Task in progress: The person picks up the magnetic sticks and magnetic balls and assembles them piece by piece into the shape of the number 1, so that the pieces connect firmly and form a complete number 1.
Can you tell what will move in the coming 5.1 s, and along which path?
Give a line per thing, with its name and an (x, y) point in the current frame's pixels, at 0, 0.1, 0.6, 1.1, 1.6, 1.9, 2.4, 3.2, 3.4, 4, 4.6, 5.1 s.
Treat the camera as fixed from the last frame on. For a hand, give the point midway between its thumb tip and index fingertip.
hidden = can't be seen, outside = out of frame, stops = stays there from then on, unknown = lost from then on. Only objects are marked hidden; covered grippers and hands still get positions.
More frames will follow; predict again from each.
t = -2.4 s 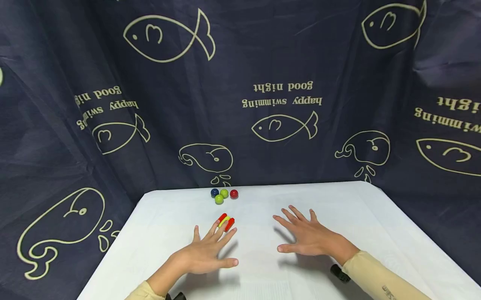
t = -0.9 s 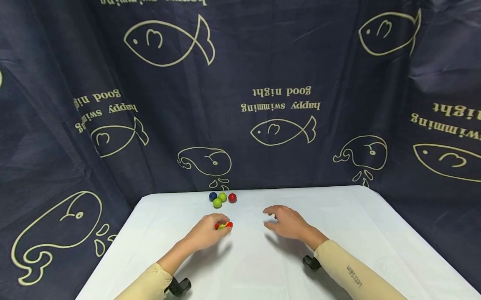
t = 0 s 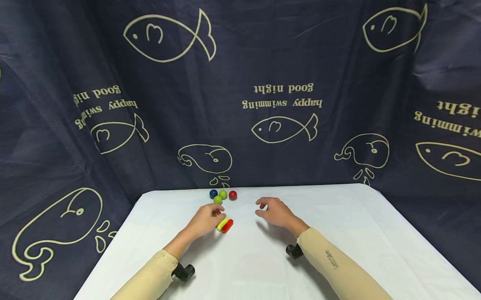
left hand: (224, 214) (224, 214) (222, 214) (221, 215) (220, 218) (220, 220) (221, 222) (220, 222) stops
right hand: (256, 209) (255, 209) (251, 206) (249, 203) (240, 200) (239, 197) (237, 194) stops

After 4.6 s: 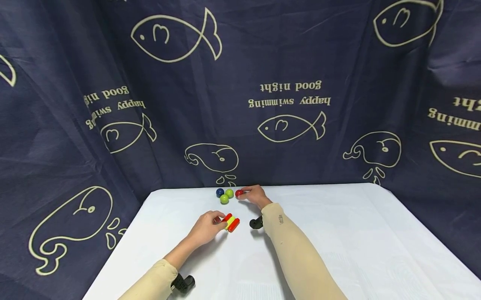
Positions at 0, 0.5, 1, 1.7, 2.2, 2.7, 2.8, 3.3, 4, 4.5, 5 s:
red magnetic ball: (240, 194) (239, 194) (239, 194) (239, 194) (239, 194) (240, 194) (240, 194) (241, 193) (252, 190) (263, 188) (273, 187)
left hand: (226, 222) (223, 221) (224, 222) (219, 227) stops
right hand: (241, 194) (241, 195) (240, 195) (241, 195) (241, 195) (241, 196) (241, 196) (243, 195) (254, 191) (266, 188) (276, 188)

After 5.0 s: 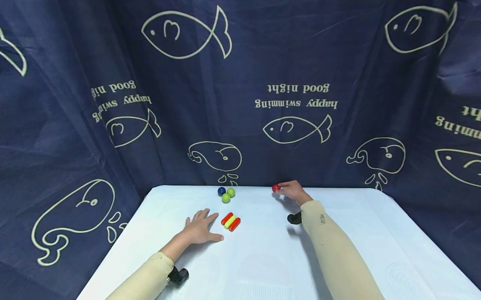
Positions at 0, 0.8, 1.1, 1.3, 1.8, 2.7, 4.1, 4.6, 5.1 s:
red magnetic stick: (234, 224) (234, 224) (234, 224) (234, 224) (234, 224) (235, 223) (242, 224) (255, 223) (267, 220)
left hand: (219, 228) (220, 228) (220, 228) (220, 228) (225, 225) (234, 227) (238, 227) (255, 229) (267, 226)

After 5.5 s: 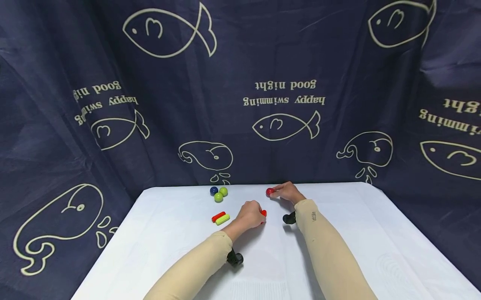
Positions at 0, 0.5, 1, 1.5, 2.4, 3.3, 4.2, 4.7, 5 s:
red magnetic stick: (263, 214) (266, 210) (267, 208) (267, 205) (268, 203) stops
left hand: (263, 220) (266, 218) (267, 214) (268, 211) (268, 207) stops

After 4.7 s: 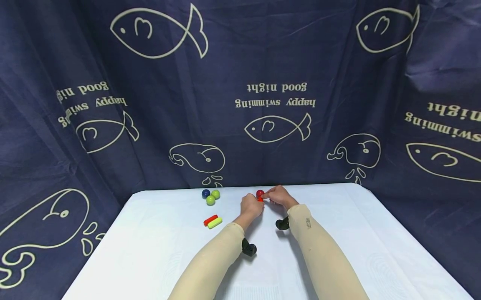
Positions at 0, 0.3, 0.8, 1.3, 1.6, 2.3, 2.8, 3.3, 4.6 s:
left hand: (262, 206) (263, 206) (263, 206) (260, 205) (261, 206) (258, 204) (253, 203) (242, 204) (211, 200)

